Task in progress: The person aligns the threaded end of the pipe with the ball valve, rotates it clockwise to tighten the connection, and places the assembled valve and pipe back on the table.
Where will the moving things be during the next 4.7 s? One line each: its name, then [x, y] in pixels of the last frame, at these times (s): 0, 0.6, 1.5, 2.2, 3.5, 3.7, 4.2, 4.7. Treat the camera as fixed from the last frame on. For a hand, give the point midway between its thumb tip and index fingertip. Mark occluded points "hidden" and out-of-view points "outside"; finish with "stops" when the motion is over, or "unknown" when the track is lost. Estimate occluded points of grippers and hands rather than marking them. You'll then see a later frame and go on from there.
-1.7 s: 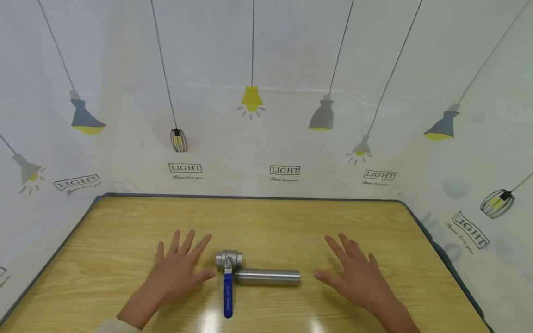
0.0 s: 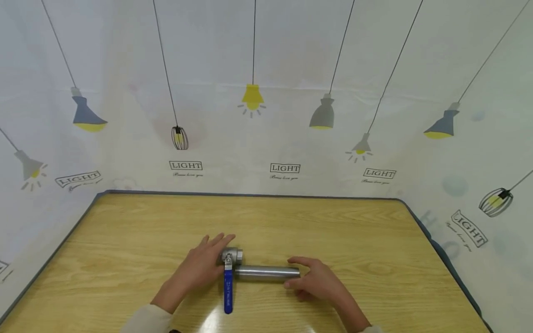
steel ball valve with blue handle: [230, 260] [230, 260] [229, 260] [229, 257] [230, 244] stops
threaded steel pipe: [268, 273] [268, 273] [267, 272] [270, 269] [288, 238] [288, 238] [283, 239] [282, 238]
left hand: [232, 246] [233, 248] [232, 251] [231, 250] [234, 236] stops
right hand: [286, 266] [285, 270] [286, 268] [288, 258] [309, 229] [309, 229] [304, 230] [302, 232]

